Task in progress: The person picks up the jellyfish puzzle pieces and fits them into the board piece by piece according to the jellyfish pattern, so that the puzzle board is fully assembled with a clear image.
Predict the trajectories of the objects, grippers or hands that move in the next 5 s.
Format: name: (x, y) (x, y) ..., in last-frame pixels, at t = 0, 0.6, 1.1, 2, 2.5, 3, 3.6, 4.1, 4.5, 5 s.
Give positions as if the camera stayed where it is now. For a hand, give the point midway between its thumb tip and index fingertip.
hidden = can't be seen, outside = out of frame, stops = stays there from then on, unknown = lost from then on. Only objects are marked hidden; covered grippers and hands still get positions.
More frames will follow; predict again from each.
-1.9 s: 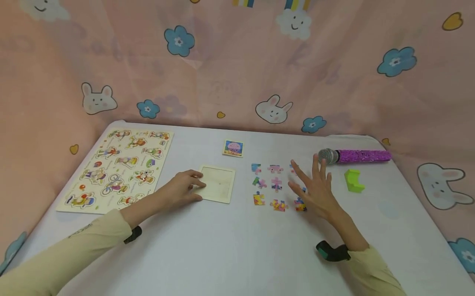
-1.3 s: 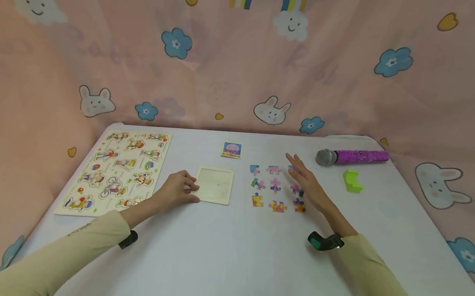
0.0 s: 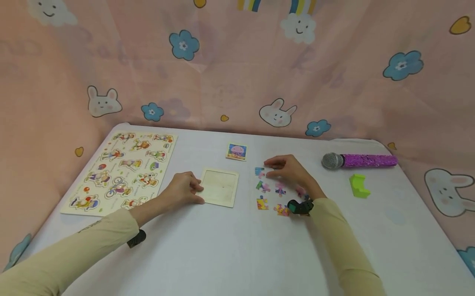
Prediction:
blue and pink corner puzzle piece: (260, 172) (258, 171) (259, 169) (253, 172) (239, 172) (220, 176) (213, 177) (209, 175) stops
right hand: (272, 169) (269, 170) (270, 168) (265, 170) (250, 169) (233, 174) (224, 175) (221, 174) stops

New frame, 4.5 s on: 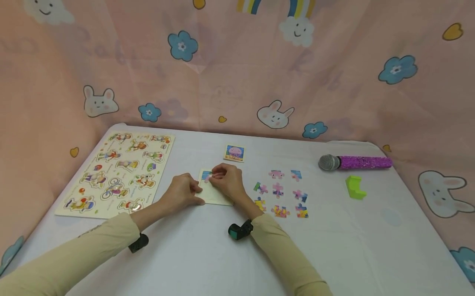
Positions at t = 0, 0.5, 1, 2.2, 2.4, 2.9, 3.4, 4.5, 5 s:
right hand: (218, 175) (219, 174) (228, 171) (278, 165) (282, 168) (285, 172) stops

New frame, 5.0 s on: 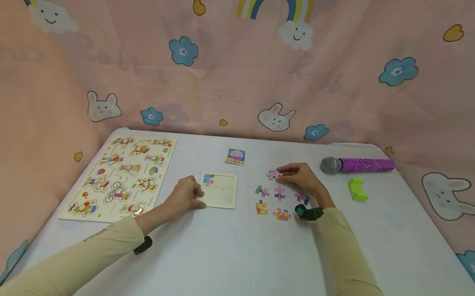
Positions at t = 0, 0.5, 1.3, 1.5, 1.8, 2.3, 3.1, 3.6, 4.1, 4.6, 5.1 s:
pink jellyfish face puzzle piece: (273, 175) (273, 172) (261, 171) (256, 171) (248, 173) (236, 175) (225, 179) (220, 178) stops
right hand: (284, 174) (285, 172) (271, 171) (266, 172) (258, 173) (248, 174) (237, 177) (232, 177) stops

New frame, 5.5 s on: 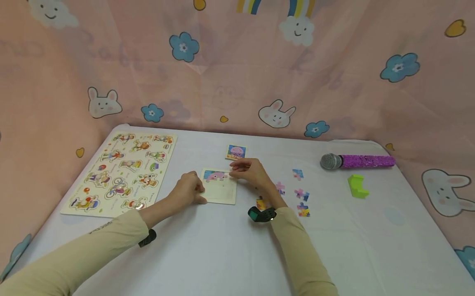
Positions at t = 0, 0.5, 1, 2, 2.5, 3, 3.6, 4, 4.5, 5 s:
blue and pink corner puzzle piece: (298, 173) (298, 173) (298, 173) (298, 172) (298, 174) (296, 173) (279, 173) (265, 173) (249, 173) (233, 176)
right hand: (237, 169) (257, 166) (275, 165) (305, 171) (307, 173) (305, 172) (289, 173) (275, 173) (259, 173) (243, 176)

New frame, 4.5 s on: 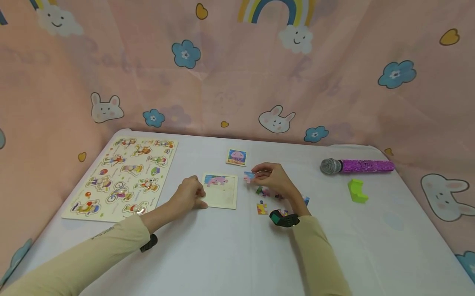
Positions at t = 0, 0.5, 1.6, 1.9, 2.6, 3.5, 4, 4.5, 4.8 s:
blue and pink corner puzzle piece: (249, 177) (233, 180) stops
green and pink puzzle piece: (263, 192) (263, 192) (263, 192) (263, 192) (263, 191) (244, 182) (214, 187) (210, 187) (209, 186)
right hand: (259, 177) (243, 180) (239, 177) (252, 176) (271, 191) (252, 181) (224, 186) (218, 186) (218, 184)

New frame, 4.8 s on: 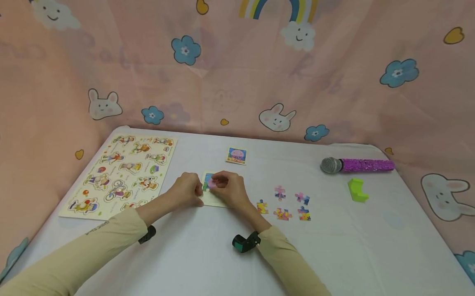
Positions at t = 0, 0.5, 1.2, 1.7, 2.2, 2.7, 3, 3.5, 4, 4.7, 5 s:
pink and purple puzzle piece: (280, 192) (280, 192) (280, 192) (280, 193) (272, 188) (254, 185) (238, 184) (221, 186) stops
right hand: (218, 183) (217, 182) (271, 185) (289, 191) (282, 185) (265, 182) (249, 180) (233, 182) (228, 184) stops

